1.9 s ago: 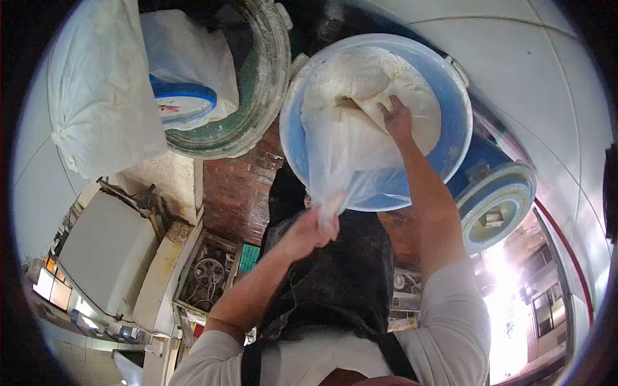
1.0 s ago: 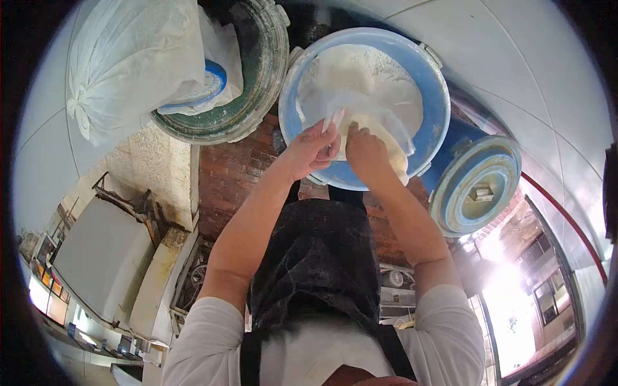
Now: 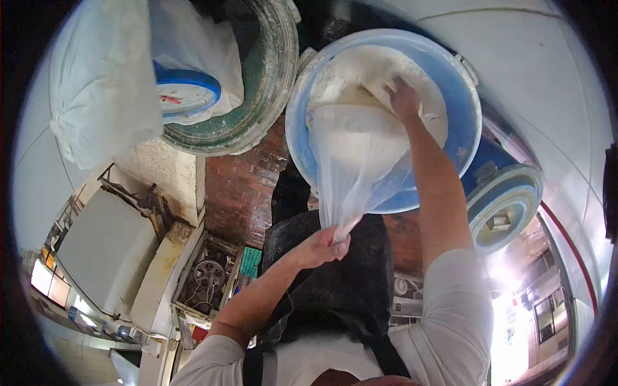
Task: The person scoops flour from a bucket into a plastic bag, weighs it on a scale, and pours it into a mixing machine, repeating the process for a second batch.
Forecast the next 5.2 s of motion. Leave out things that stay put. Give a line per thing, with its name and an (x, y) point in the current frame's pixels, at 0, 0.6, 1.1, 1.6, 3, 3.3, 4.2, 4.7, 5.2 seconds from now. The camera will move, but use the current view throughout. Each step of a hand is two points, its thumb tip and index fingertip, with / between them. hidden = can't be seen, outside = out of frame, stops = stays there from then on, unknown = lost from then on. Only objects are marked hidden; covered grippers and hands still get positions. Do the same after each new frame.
translucent plastic bag: (355, 150) (365, 119) (352, 135) (355, 145) (359, 144) (362, 151) (400, 237) hidden hidden
white plastic jug scoop: (386, 89) (414, 146) (403, 160) (400, 91) (419, 126) (386, 75) stops
left hand: (348, 247)/(352, 239) (313, 132)/(343, 123) (316, 165)/(341, 159) (350, 257)/(352, 244) (322, 194)/(343, 188) (327, 215)/(345, 207) (290, 316)/(311, 297) unknown
right hand: (386, 86)/(395, 77) (425, 195)/(437, 179) (401, 176)/(408, 165) (394, 85)/(392, 81) (422, 160)/(417, 133) (433, 144)/(440, 130) (492, 304)/(472, 297) unknown

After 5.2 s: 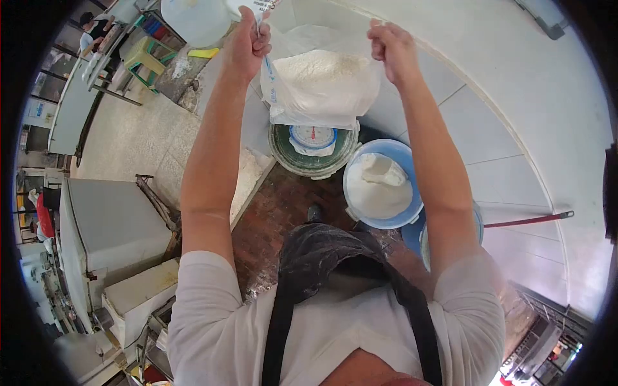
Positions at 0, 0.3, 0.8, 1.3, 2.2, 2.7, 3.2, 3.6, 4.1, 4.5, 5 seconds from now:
translucent plastic bag: (321, 79) (312, 86) (309, 94) stops
left hand: (240, 7)/(270, 11) (246, 29)/(260, 33) (259, 56)/(252, 59) (289, 264)/(291, 266) (289, 269)/(290, 269) (289, 272)/(289, 271) (316, 279)/(316, 276) (334, 283)/(334, 279) (300, 310)/(296, 304) (307, 253)/(310, 251) (314, 250)/(311, 247)
right hand: (374, 23)/(369, 25) (353, 37)/(357, 35) (381, 95)/(392, 83) (396, 273)/(397, 277) (402, 280)/(402, 283) (407, 282)/(407, 285) (418, 281)/(417, 284) (428, 284)/(427, 287) (424, 290)/(424, 292) (421, 236)/(421, 237) (392, 169)/(394, 165)

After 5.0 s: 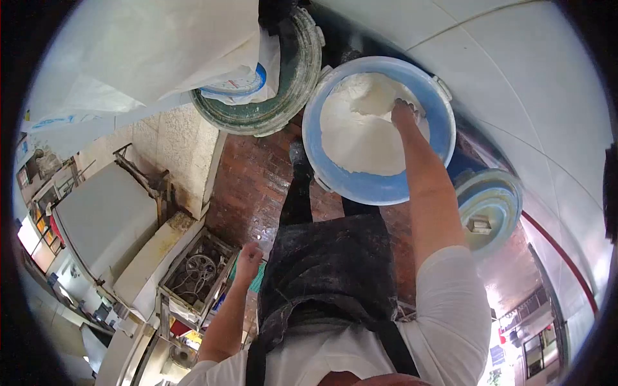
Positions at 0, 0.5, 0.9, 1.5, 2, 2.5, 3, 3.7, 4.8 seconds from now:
translucent plastic bag: (150, 53) (150, 53) (150, 53) (134, 54) (120, 71) (128, 69) (136, 50) (123, 78) (139, 68)
white plastic jug scoop: (384, 98) (408, 149) (406, 132) hidden (80, 60) (72, 68) hidden hidden (50, 86)
left hand: (261, 251)/(259, 243) (268, 250)/(265, 240) (215, 247)/(208, 231) unknown
right hand: (395, 106)/(399, 99) (399, 128)/(407, 125) (413, 157)/(426, 141) unknown

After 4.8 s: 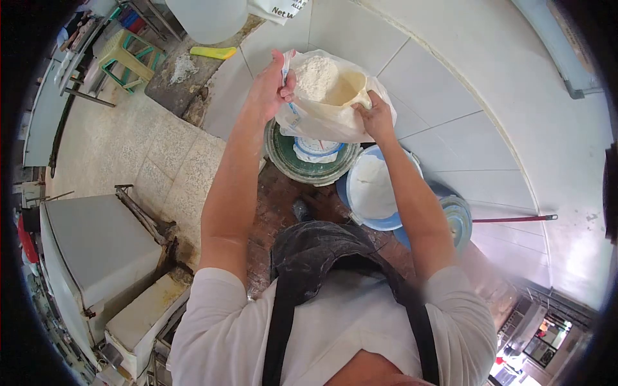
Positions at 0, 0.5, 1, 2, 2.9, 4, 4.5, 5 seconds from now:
translucent plastic bag: (328, 114) (323, 104) (337, 103) (313, 98) (262, 324) outside outside outside
white plastic jug scoop: (335, 85) (386, 74) (443, 144) (365, 200) hidden hidden hidden hidden
left hand: (272, 48)/(299, 56) (274, 48)/(300, 54) (284, 51)/(303, 56) (350, 118)/(347, 95) (255, 361)/(252, 348) outside outside outside
right hand: (349, 103)/(360, 92) (412, 87)/(413, 86) (451, 165)/(454, 163) (336, 68)/(332, 69) outside outside outside outside

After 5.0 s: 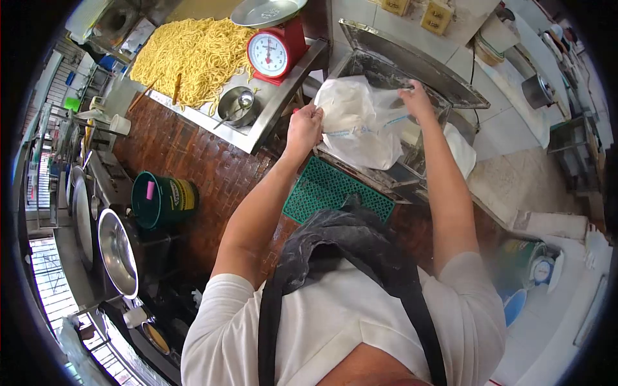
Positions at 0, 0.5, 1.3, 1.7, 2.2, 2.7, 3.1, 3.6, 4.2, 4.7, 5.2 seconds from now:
translucent plastic bag: (359, 123) (387, 118) (359, 106) (379, 96) (373, 91) (370, 74) (369, 76) (366, 76) (365, 79) (367, 83) (350, 76)
left hand: (321, 107)/(320, 119) (357, 82)/(352, 88) (337, 116)/(342, 121) (366, 66)/(361, 70) (356, 51)/(353, 57) (352, 38)/(350, 43) (352, 38)/(350, 43) (346, 36)/(344, 42) (347, 42)/(344, 48) (351, 50)/(349, 57) (346, 77)/(350, 76)
right hand: (402, 88)/(410, 78) (357, 100)/(361, 83) (387, 68)/(391, 69) (430, 104)/(430, 110) (426, 107)/(426, 112) (431, 90)/(445, 88) (411, 92)/(425, 96) (413, 80)/(433, 81) (414, 83)/(415, 82) (410, 83)/(413, 78) (355, 52)/(363, 54)

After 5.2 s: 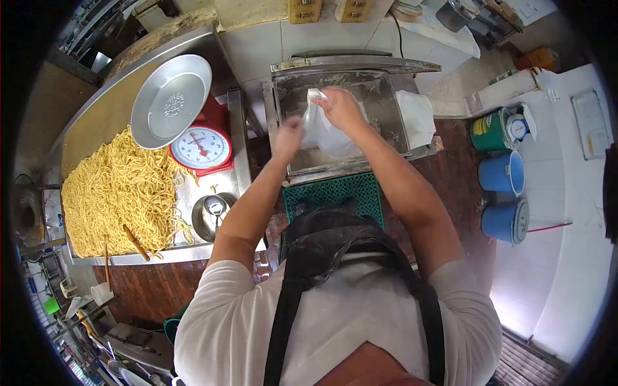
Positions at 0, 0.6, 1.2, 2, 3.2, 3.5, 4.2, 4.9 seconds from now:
translucent plastic bag: (326, 127) (350, 110) (353, 109) (348, 113) (338, 125) (338, 130) (337, 121) (376, 139)
left hand: (302, 121)/(303, 117) (325, 117)/(323, 115) (315, 108)/(317, 109) (312, 95)/(308, 97) (293, 122)/(294, 123) (301, 124)/(300, 125) (304, 129)/(302, 132) (355, 131)/(367, 133)
right hand: (314, 99)/(321, 95) (354, 81)/(356, 72) (376, 85)/(380, 79) (379, 101)/(387, 101) (379, 116)/(380, 107) (375, 124)/(377, 116) (377, 125)/(375, 114) (381, 186)/(370, 178)

